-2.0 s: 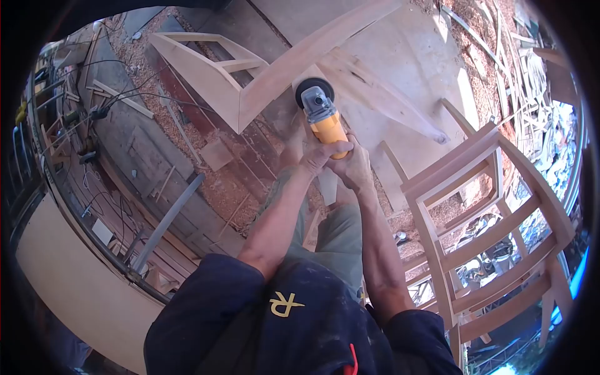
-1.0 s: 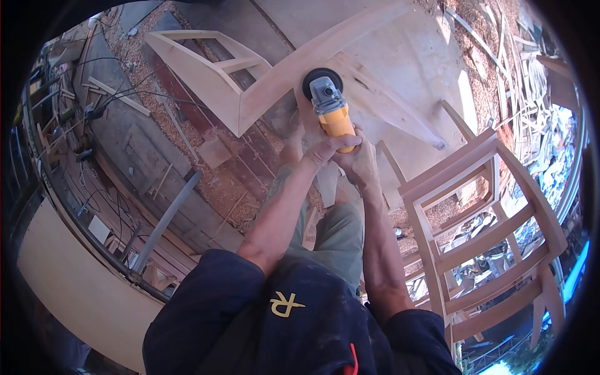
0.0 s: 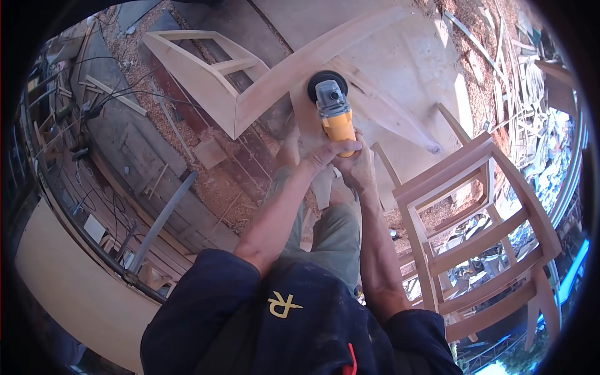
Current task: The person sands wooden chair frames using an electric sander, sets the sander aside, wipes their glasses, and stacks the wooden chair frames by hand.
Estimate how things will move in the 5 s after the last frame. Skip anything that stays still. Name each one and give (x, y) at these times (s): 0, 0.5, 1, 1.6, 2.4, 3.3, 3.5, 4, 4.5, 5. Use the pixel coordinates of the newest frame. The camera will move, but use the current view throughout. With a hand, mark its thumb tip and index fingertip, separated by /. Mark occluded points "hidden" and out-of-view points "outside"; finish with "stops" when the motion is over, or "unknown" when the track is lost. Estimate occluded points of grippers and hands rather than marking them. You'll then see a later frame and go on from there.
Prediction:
yellow electric disc sander: (336, 114) (361, 125) (364, 104) (419, 150) (423, 153) (396, 162) (416, 170) (419, 160) (352, 113) (391, 157)
right hand: (327, 155)/(344, 134) (344, 160)/(362, 142) (353, 143)/(368, 124) (398, 172)/(407, 166) (399, 176)/(407, 169) (375, 185)/(388, 176) (393, 188)/(402, 180) (392, 180)/(401, 174) (340, 153)/(357, 139) (370, 182)/(380, 172)

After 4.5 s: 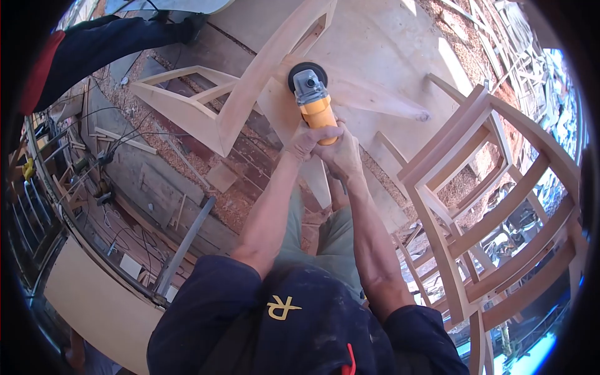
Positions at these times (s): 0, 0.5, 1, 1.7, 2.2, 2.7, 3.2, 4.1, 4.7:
yellow electric disc sander: (315, 102) (373, 135) (417, 143) (362, 103) (304, 131) (288, 98) (312, 52) (302, 74) (339, 4)
left hand: (340, 133)/(338, 119) (386, 168)/(384, 153) (421, 176)/(418, 163) (381, 138)/(377, 127) (330, 151)/(324, 136) (321, 117)/(316, 108) (341, 69)/(339, 64) (338, 78)/(336, 73) (374, 20)/(369, 21)
right hand: (313, 144)/(331, 126) (357, 167)/(368, 154) (391, 168)/(401, 159) (348, 141)/(363, 129) (311, 166)/(326, 143) (297, 137)/(310, 115) (314, 90)/(327, 73) (321, 102)/(328, 83) (344, 43)/(358, 36)

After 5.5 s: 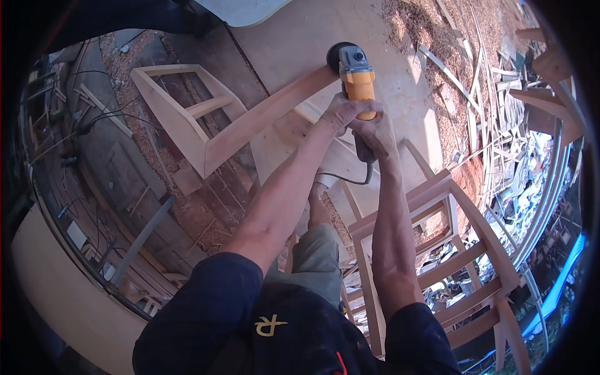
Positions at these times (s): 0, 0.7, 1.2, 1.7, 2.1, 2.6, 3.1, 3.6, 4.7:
yellow electric disc sander: (356, 77) (353, 97) (258, 161) (292, 135) (316, 121) (367, 95) (327, 125) (224, 177) (224, 174)
left hand: (378, 108)/(371, 100) (374, 125)/(368, 115) (287, 176)/(279, 160) (322, 154)/(322, 146) (348, 142)/(345, 132) (393, 123)/(386, 112) (355, 147)/(350, 134) (250, 183)/(248, 174) (247, 183)/(245, 172)
right hand: (345, 122)/(356, 120) (344, 137)/(354, 131) (276, 190)/(283, 165) (301, 172)/(311, 151) (324, 159)/(333, 140) (366, 136)/(373, 124) (328, 163)/(336, 143) (245, 199)/(244, 176) (243, 197)/(246, 173)

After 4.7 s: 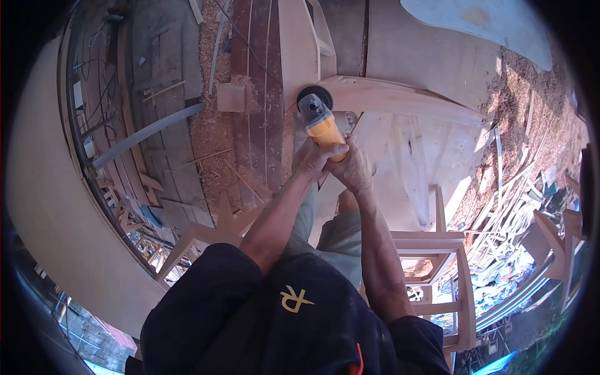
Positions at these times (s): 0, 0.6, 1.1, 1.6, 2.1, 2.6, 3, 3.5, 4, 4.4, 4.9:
yellow electric disc sander: (322, 124) (335, 124) (338, 116) (322, 120) (355, 118) (399, 123) (462, 135) (447, 137) (337, 115) (312, 123) (325, 120)
left hand: (346, 149)/(345, 136) (358, 152)/(356, 138) (361, 145)/(360, 132) (347, 147)/(346, 135) (379, 147)/(379, 137) (415, 156)/(413, 150) (470, 170)/(464, 156) (453, 171)/(449, 154) (356, 145)/(355, 131) (334, 148)/(335, 137) (349, 146)/(349, 134)
right hand: (327, 158)/(340, 137) (333, 160)/(351, 139) (335, 154)/(352, 137) (325, 156)/(340, 137) (351, 154)/(367, 139) (390, 161)/(405, 149) (443, 163)/(448, 159) (426, 163)/(433, 158) (332, 152)/(347, 135) (318, 159)/(331, 138) (326, 157)/(341, 140)

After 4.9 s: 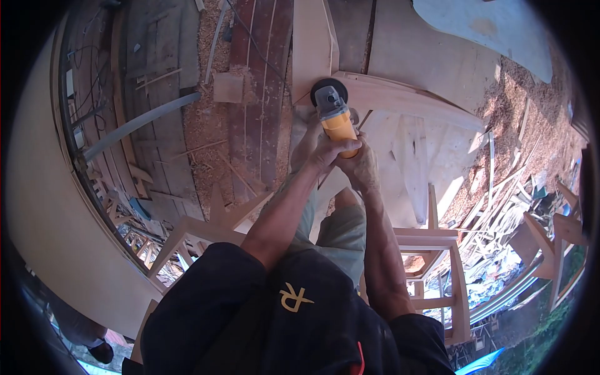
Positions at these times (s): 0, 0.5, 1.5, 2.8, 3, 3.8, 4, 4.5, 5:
yellow electric disc sander: (336, 116) (352, 110) (403, 137) (445, 149) (391, 143) (401, 159) (389, 154) (431, 143) (442, 141)
left hand: (360, 144)/(359, 131) (373, 143)/(373, 131) (412, 171)/(411, 158) (450, 183)/(445, 168) (410, 178)/(404, 162) (406, 192)/(404, 177) (400, 186)/(396, 169) (436, 175)/(431, 161) (444, 174)/(439, 158)
right hand: (335, 153)/(350, 136) (344, 149)/(358, 136) (383, 170)/(396, 158) (423, 174)/(431, 168) (382, 178)/(394, 164) (382, 190)/(394, 178) (374, 185)/(388, 172) (413, 172)/(420, 164) (417, 164)/(424, 159)

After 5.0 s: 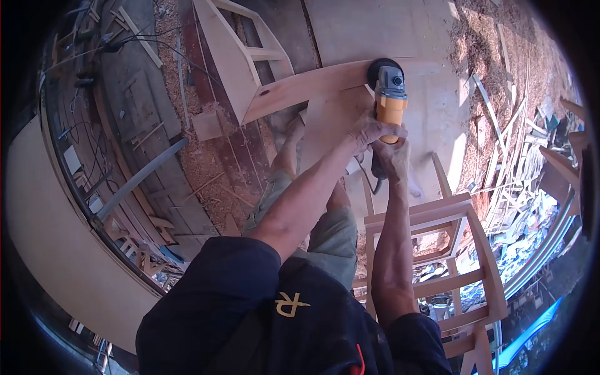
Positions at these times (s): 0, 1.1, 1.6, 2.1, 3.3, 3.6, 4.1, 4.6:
yellow electric disc sander: (391, 99) (325, 126) (404, 179) (405, 195) (373, 201) (367, 202) (368, 217) (359, 225)
left hand: (405, 134)/(398, 119) (349, 157)/(344, 140) (394, 184)/(397, 183) (398, 210)/(401, 205) (263, 103)/(252, 71) (245, 96)/(252, 56) (231, 84)/(243, 53) (248, 94)/(241, 98)
right hand: (371, 135)/(383, 127) (327, 164)/(343, 146) (377, 201)/(375, 196) (380, 219)/(375, 213) (339, 226)/(341, 222) (332, 228)/(334, 225) (333, 238)/(335, 237) (325, 250)/(330, 246)

